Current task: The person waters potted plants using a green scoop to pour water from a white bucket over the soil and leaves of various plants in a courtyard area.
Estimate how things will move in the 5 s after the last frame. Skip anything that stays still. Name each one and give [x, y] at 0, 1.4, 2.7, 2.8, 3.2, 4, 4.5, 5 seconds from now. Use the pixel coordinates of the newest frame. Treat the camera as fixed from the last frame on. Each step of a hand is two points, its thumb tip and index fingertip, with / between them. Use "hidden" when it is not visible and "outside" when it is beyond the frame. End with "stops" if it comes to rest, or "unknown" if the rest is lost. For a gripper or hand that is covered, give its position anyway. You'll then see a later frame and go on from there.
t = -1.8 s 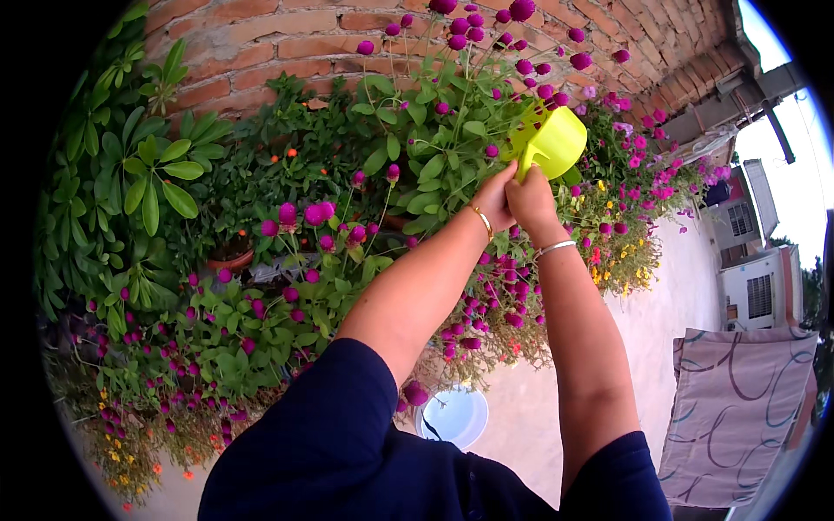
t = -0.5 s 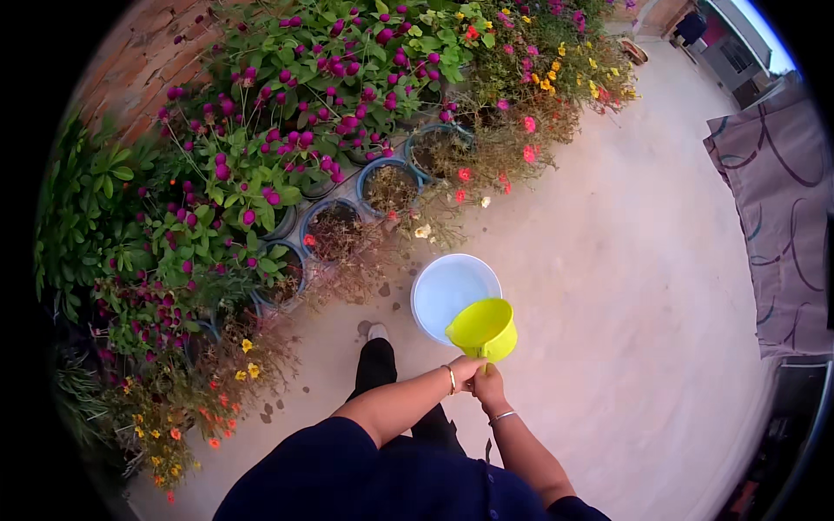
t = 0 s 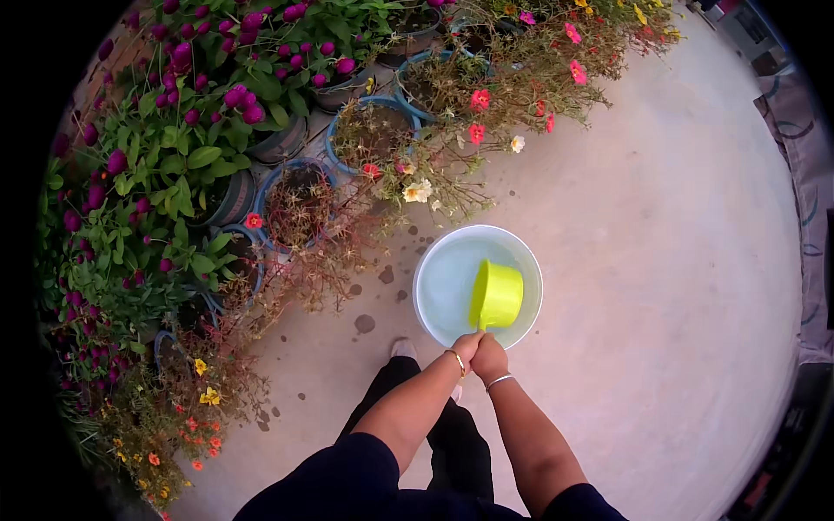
green plastic scoop: [495, 297] [213, 482] [123, 441] [121, 434] [119, 418] [116, 419] [123, 415] [128, 414]
left hand: [483, 329]/[491, 336] outside [154, 492]/[161, 489] [150, 484]/[158, 479] [143, 460]/[149, 454] [138, 459]/[144, 454] [146, 459]/[152, 453] [150, 459]/[158, 454]
right hand: [473, 347]/[480, 345] outside [166, 490]/[171, 500] [163, 487]/[164, 490] [154, 463]/[154, 468] [147, 461]/[149, 466] [156, 457]/[158, 464] [158, 453]/[161, 460]

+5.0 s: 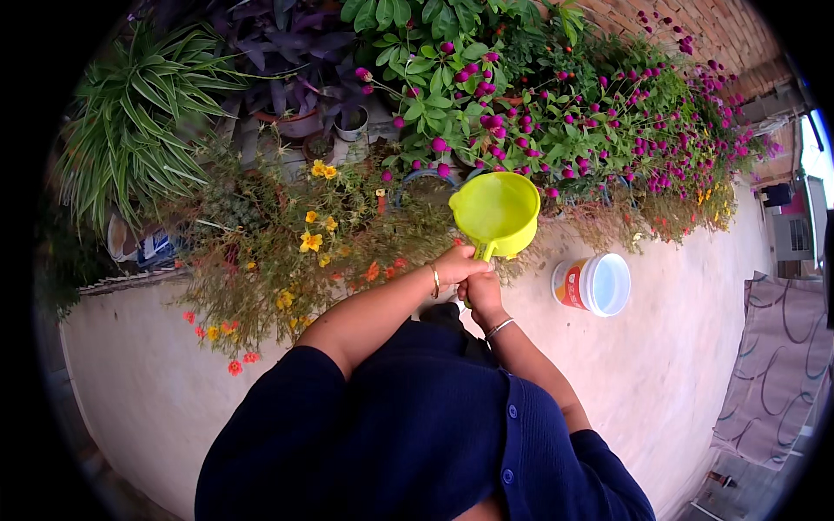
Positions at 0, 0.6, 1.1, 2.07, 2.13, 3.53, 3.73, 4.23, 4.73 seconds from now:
green plastic scoop: [495, 216] [526, 196] [551, 112] [503, 95] [503, 94] [577, 106] [566, 102] [553, 99] [554, 99]
left hand: [491, 267]/[485, 267] [518, 248]/[514, 253] [468, 151]/[472, 141] [400, 128]/[407, 117] [400, 129]/[407, 116] [509, 171]/[518, 145] [504, 176]/[514, 148] stops
right hand: [467, 267]/[462, 275] [503, 251]/[500, 265] [545, 169]/[544, 182] [493, 149]/[496, 159] [494, 147]/[496, 159] [571, 149]/[571, 159] [561, 145]/[562, 155] [546, 141]/[547, 151] [546, 141]/[548, 151]

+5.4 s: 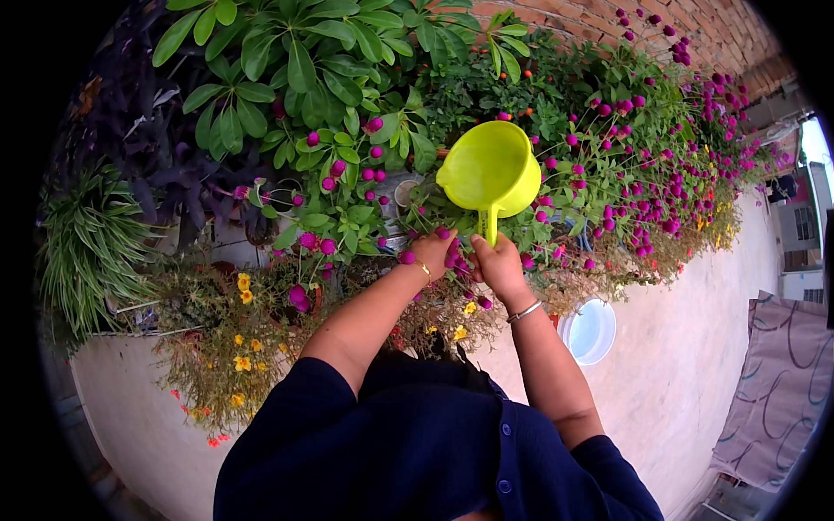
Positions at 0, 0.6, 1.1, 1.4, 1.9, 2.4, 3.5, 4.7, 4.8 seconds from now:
green plastic scoop: [490, 172] [559, 172] [688, 188] [719, 207] [649, 203] [576, 173] [634, 166] [634, 185] [633, 185]
left hand: [446, 260]/[455, 230] [449, 238]/[449, 199] [567, 300]/[575, 300] [578, 273]/[585, 259] [477, 204]/[478, 186] [469, 218]/[467, 201] [524, 222]/[526, 209] [548, 172]/[560, 154] [547, 171]/[558, 153]
right hand: [474, 237]/[477, 248] [551, 239]/[544, 251] [680, 249]/[668, 256] [710, 271]/[699, 276] [644, 269]/[640, 278] [567, 235]/[568, 240] [629, 227]/[626, 237] [613, 232]/[614, 238] [611, 232]/[613, 237]

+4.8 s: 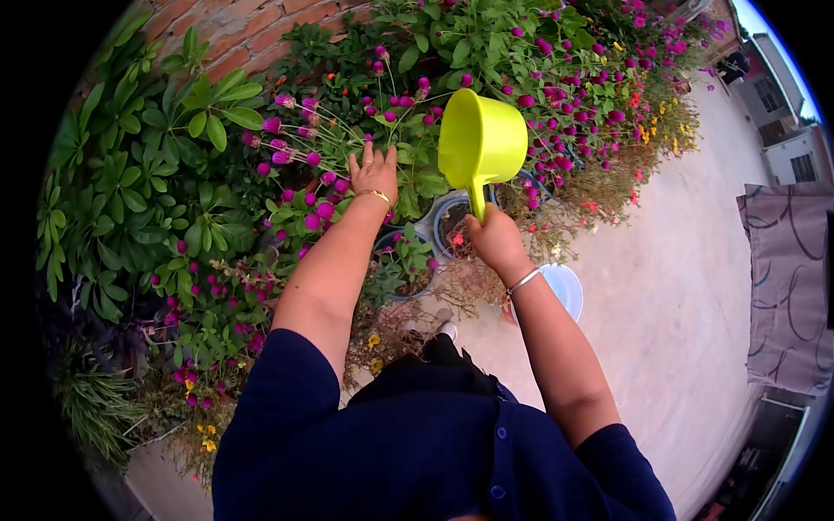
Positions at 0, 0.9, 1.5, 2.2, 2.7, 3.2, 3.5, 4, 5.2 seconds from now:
green plastic scoop: [481, 143] [497, 127] [604, 299] [540, 300] [547, 315] [611, 281] [598, 239] [564, 188] [551, 169]
left hand: [380, 176]/[390, 146] [394, 180]/[406, 149] [566, 320]/[564, 307] [537, 320]/[536, 323] [555, 346]/[554, 346] [604, 328]/[600, 329] [551, 248]/[548, 243] [495, 151]/[493, 145] [466, 138]/[467, 135]
right hand: [468, 219]/[481, 220] [494, 231]/[509, 230] [590, 343]/[595, 339] [533, 329]/[536, 327] [552, 346]/[549, 351] [614, 332]/[609, 336] [600, 292]/[597, 298] [564, 239]/[564, 245] [546, 211]/[545, 218]

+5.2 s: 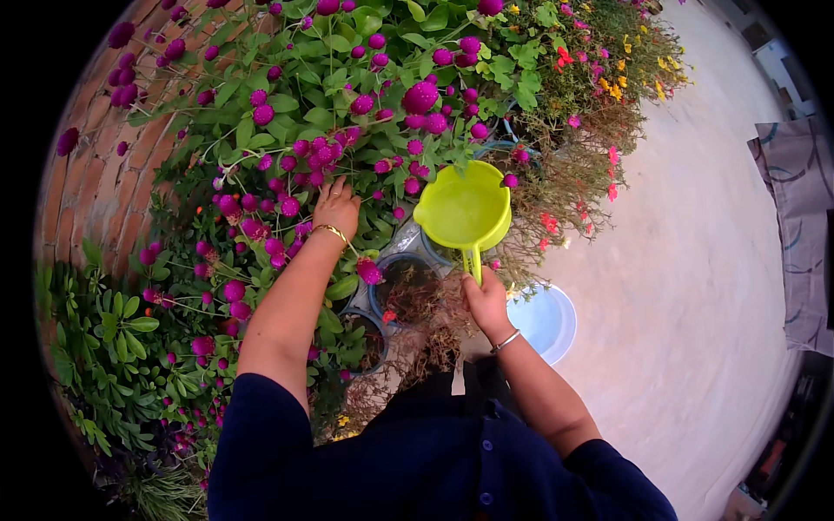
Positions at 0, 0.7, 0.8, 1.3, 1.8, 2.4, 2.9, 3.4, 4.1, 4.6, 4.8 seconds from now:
green plastic scoop: [464, 211] [499, 158] [499, 158] [531, 141] [529, 113] [565, 149] [602, 181] outside outside [623, 316] [562, 333]
left hand: [350, 210]/[354, 200] [349, 209]/[355, 200] [349, 209]/[354, 200] [350, 209]/[351, 203] [348, 212]/[352, 204] [377, 227]/[381, 217] [474, 314]/[479, 300] [475, 106]/[466, 59] [381, 80]/[358, 39] [560, 339]/[569, 313] [529, 356]/[534, 336]
right hand: [466, 275]/[467, 282] [474, 217]/[484, 220] [479, 212]/[485, 216] [508, 180]/[511, 187] [498, 149]/[504, 149] [551, 199]/[550, 203] [591, 237]/[589, 237] outside/[572, 5] outside [598, 365]/[602, 361] [554, 373]/[558, 371]

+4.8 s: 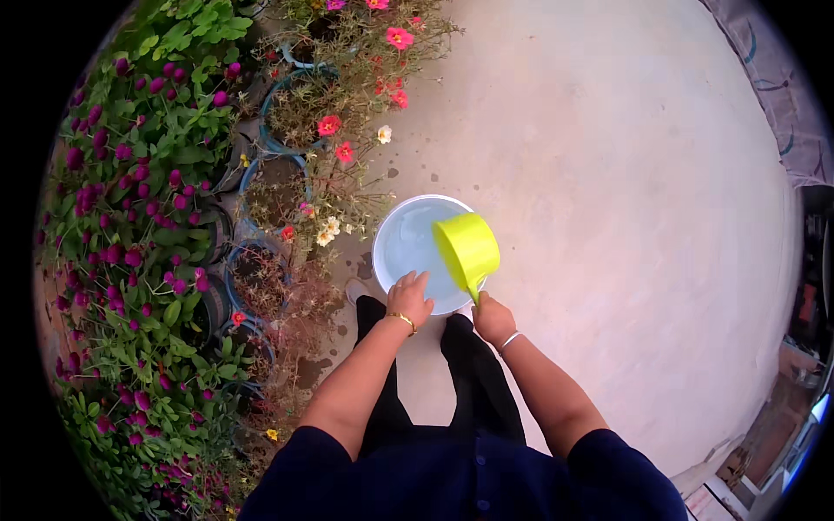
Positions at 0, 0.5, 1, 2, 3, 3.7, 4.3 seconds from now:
green plastic scoop: [467, 251] [428, 245] [444, 255] hidden hidden hidden hidden
left hand: [428, 297]/[425, 270] [397, 295]/[394, 272] [415, 297]/[410, 271] [116, 84]/[110, 70] [71, 205]/[62, 194] [68, 202]/[61, 188] [131, 308]/[119, 265]
right hand: [477, 307]/[483, 302] [444, 282]/[446, 281] [467, 298]/[472, 307] unknown

